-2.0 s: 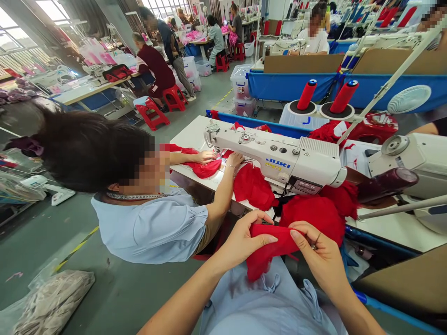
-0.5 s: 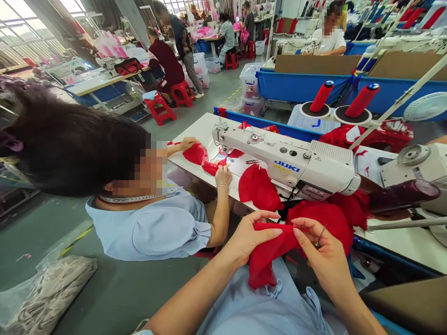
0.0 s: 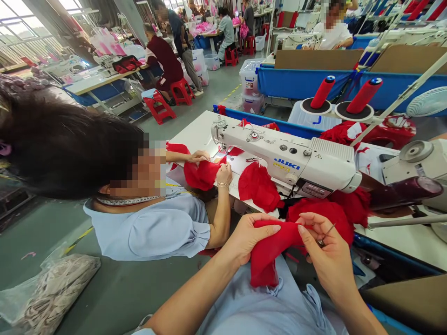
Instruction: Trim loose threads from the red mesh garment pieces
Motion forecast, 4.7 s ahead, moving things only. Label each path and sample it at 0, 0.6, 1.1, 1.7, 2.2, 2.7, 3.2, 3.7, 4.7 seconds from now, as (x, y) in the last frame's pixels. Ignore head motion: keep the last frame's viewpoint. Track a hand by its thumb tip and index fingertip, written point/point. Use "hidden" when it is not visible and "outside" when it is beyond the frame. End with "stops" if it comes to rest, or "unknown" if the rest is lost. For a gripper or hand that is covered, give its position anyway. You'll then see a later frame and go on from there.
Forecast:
right hand: (298, 225)/(301, 219) (309, 245)/(293, 226) (306, 244)/(285, 227) (304, 243)/(284, 226) (305, 243)/(286, 227) (301, 243)/(284, 224) (307, 244)/(287, 228) (302, 243)/(285, 226) (302, 244)/(284, 226)

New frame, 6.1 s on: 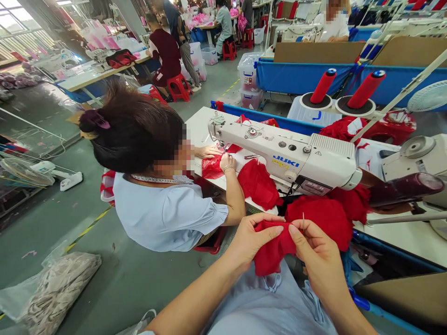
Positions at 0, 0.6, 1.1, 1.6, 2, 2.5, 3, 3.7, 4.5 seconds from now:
red mesh garment piece: (272, 247) (272, 245) (272, 239) (278, 242) (275, 236) (272, 240) (274, 238) (276, 249) (268, 252)
left hand: (288, 229)/(284, 225) (285, 224)/(281, 221) (286, 220)/(284, 222) (289, 216)/(285, 222) (289, 216)/(285, 218) (287, 221)/(284, 220) (288, 226)/(286, 228) (288, 229)/(284, 228) (283, 231)/(274, 233)
right hand: (289, 225)/(289, 232) (307, 240)/(288, 222) (306, 237)/(288, 220) (293, 227)/(287, 218) (296, 231)/(285, 217) (305, 240)/(287, 218) (305, 242)/(286, 223) (291, 240)/(286, 227) (318, 231)/(313, 219)

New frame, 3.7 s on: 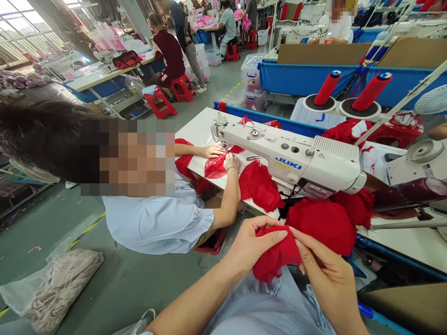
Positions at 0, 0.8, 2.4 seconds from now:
red mesh garment piece: (277, 252) (269, 256) (280, 238)
left hand: (290, 232)/(286, 231) (284, 234)/(276, 236) (280, 229)/(281, 234)
right hand: (293, 244)/(288, 230) (321, 235)/(316, 223) (303, 222)/(293, 221)

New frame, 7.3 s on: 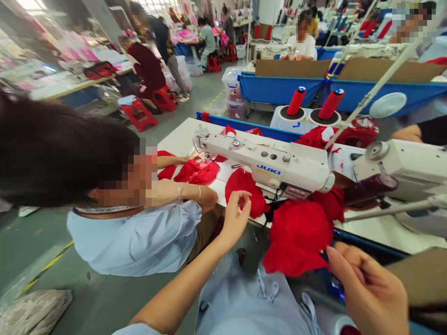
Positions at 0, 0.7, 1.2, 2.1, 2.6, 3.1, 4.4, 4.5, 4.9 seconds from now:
red mesh garment piece: hidden (311, 263) (304, 256) (264, 269) (183, 255) (232, 257) (266, 242) (265, 240) (287, 250)
small metal thread snips: hidden (407, 259) hidden hidden hidden hidden (310, 247) (308, 248) (303, 254)
left hand: (249, 199)/(250, 193) (320, 268)/(298, 251) (288, 253)/(289, 261) (241, 264)/(240, 273) (189, 232)/(189, 242) (235, 239)/(235, 244) (244, 220)/(240, 228) (249, 219)/(244, 228) (292, 249)/(281, 231)

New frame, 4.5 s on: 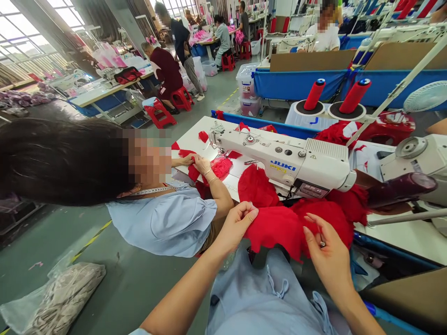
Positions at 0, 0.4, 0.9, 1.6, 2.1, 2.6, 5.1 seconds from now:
red mesh garment piece: (276, 230) (297, 240) (288, 232) (285, 235) (288, 231) (272, 236) hidden
small metal thread snips: (321, 241) (316, 245) (318, 245) (322, 235) (325, 227) (306, 235) hidden
left hand: (261, 209)/(255, 218) (304, 239)/(293, 222) (279, 209)/(275, 213) (292, 218)/(289, 223) (291, 226)/(294, 228) (280, 222)/(284, 223) (247, 174)/(244, 172)
right hand: (303, 229)/(301, 224) (300, 230)/(291, 235) (310, 224)/(303, 234) (299, 230)/(296, 225) (308, 217)/(308, 212) (288, 223)/(283, 219) unknown

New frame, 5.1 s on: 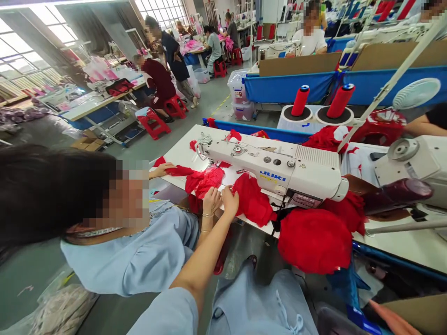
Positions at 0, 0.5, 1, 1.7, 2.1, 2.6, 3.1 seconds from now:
red mesh garment piece: (251, 199) (251, 199) (270, 246) (264, 238) (277, 241) (278, 238) (276, 255)
small metal thread snips: hidden hidden (301, 262) (304, 263) (305, 264) (316, 276) (312, 262)
left hand: (239, 186)/(235, 184) (229, 176)/(226, 173) (253, 231)/(258, 230) (225, 236)/(234, 234) (232, 239)/(226, 255) (244, 229)/(246, 227) (275, 233)/(278, 236)

